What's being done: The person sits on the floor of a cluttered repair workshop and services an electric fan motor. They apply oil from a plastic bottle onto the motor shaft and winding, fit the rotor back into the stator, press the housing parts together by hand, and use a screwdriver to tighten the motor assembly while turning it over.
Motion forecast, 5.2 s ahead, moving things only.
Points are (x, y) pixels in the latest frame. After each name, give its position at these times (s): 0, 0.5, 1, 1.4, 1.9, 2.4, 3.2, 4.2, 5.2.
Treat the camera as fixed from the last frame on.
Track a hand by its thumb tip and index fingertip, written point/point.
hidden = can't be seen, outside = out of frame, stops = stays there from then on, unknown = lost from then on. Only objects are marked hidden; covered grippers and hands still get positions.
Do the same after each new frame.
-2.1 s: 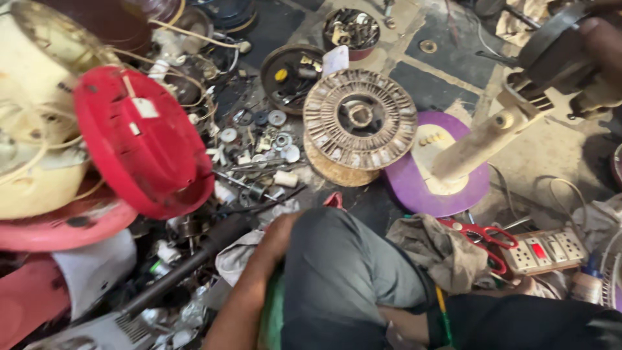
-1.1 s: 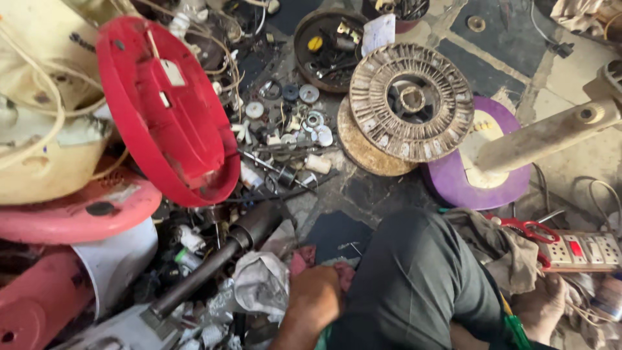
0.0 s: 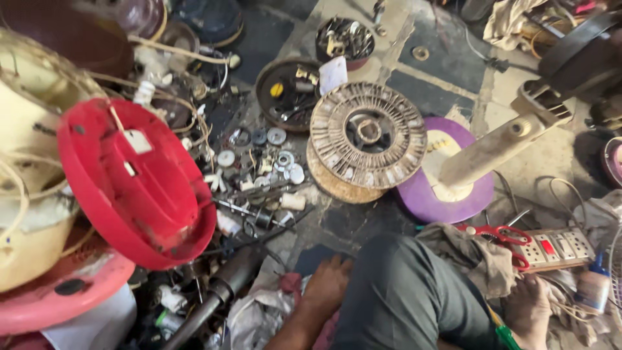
table fan with purple base and exposed motor: (518, 129) (508, 128) (529, 123) (530, 126) (526, 129) (530, 127) (521, 129) (525, 133) (513, 135)
left hand: (343, 280)/(350, 268) (316, 192)/(315, 181) (574, 16)/(568, 12) (566, 29)/(564, 22) (569, 19)/(559, 21) (568, 12)/(554, 23) (540, 35)/(531, 37) (545, 37)/(536, 39) (523, 40)/(519, 45)
right hand: (529, 266)/(509, 253) (581, 36)/(596, 11) outside (608, 13)/(609, 6) (602, 23)/(612, 6) (606, 25)/(619, 15) (570, 76)/(596, 71) (587, 79)/(602, 70) (580, 84)/(587, 71)

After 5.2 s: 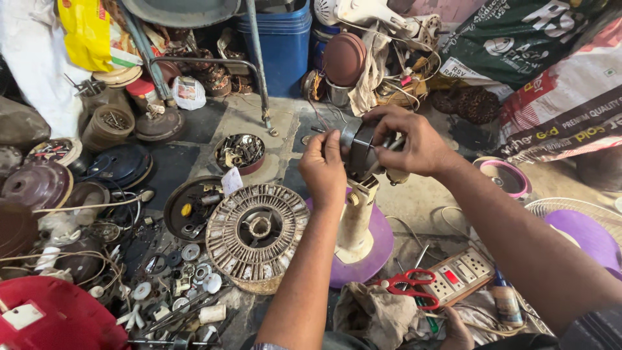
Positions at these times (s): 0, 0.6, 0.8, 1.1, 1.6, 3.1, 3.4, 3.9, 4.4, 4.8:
left hand: (335, 133)/(337, 135) (344, 130)/(343, 132) (347, 133)/(345, 132) (345, 143)/(346, 133) (347, 137)/(349, 134) (346, 139)/(348, 132) (348, 141)/(348, 134) (350, 143)/(352, 136) (346, 144)/(344, 138) (342, 147)/(338, 139)

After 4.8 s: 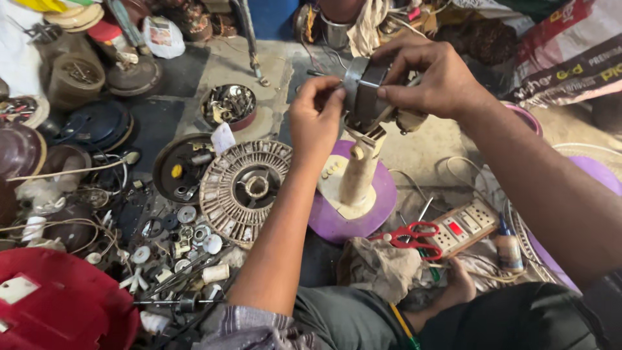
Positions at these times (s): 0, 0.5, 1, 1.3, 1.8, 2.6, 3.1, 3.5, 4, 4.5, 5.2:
table fan with purple base and exposed motor: (364, 153) (378, 143) (369, 153) (340, 168) (383, 146) (367, 152) stops
left hand: (342, 92)/(338, 83) (392, 89)/(377, 68) (340, 113)/(331, 107) (282, 131)/(276, 127) (366, 96)/(360, 79) (352, 83)/(351, 73) (348, 82)/(344, 77) (345, 90)/(344, 81) (348, 89)/(349, 77) (354, 89)/(349, 78) (354, 86)/(359, 68)
right hand: (382, 96)/(387, 86) (406, 67)/(387, 68) (488, 133)/(479, 127) (464, 144)/(464, 144) (443, 62)/(454, 55) (379, 84)/(375, 53) (383, 94)/(376, 72) (383, 95)/(375, 78) (383, 97)/(376, 81) stops

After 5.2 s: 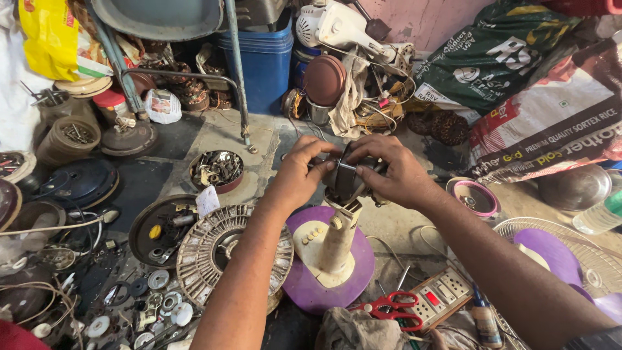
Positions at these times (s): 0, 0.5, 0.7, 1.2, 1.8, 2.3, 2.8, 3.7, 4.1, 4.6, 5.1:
left hand: (333, 166)/(337, 152) (331, 167)/(333, 157) (332, 166)/(330, 159) (329, 169)/(331, 162) (332, 171)/(332, 158) (327, 181)/(333, 158) (321, 174)/(325, 152) (326, 169)/(326, 161) (328, 176)/(325, 159) (329, 171)/(327, 161) (329, 169)/(326, 160)

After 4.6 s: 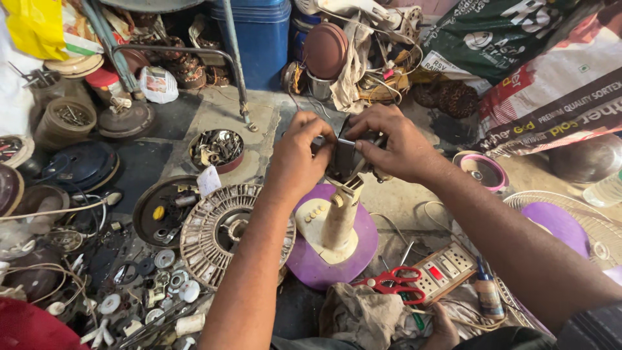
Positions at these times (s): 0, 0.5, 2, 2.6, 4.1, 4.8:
grey-beige cloth: (363, 311) (363, 311) (363, 311) (431, 301) (438, 343) (438, 343)
left hand: (332, 146)/(329, 135) (332, 143)/(328, 134) (244, 278)/(231, 258) outside (230, 344)/(228, 333) outside/(347, 347)
right hand: (360, 149)/(353, 137) (359, 149)/(352, 137) (362, 243)/(360, 218) outside/(455, 322) (504, 330)/(508, 301) outside/(325, 342)

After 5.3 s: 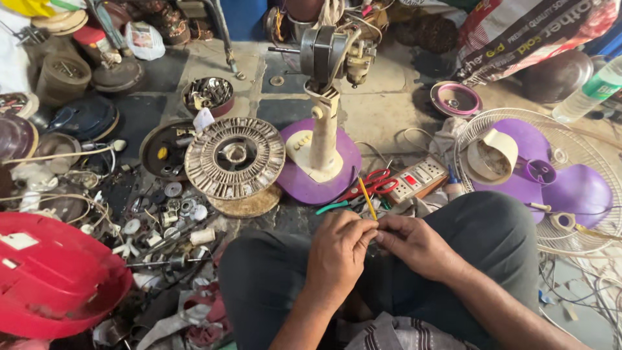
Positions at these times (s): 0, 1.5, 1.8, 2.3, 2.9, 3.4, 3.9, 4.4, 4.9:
table fan with purple base and exposed motor: (324, 112) (324, 112) (324, 112) (324, 112) (324, 112) (324, 112) (322, 115) (343, 125) (330, 145)
yellow-shaft screwdriver with green handle: (374, 216) (365, 211) (361, 205) (367, 218) (406, 164) (409, 160) (423, 187) stops
left hand: (373, 231)/(370, 222) (333, 219)/(334, 215) (328, 222)/(330, 217) (329, 219)/(331, 214) (313, 218)/(316, 212) (292, 210)/(286, 206) (182, 179)/(203, 194) (181, 177)/(202, 200) (215, 144)/(206, 145)
right hand: (380, 235)/(373, 236) (345, 242)/(341, 233) (348, 243)/(346, 236) (344, 245)/(343, 239) (393, 152)/(400, 154) (405, 154)/(407, 152) (314, 144)/(335, 108) (336, 153)/(334, 126) (329, 169)/(328, 144)

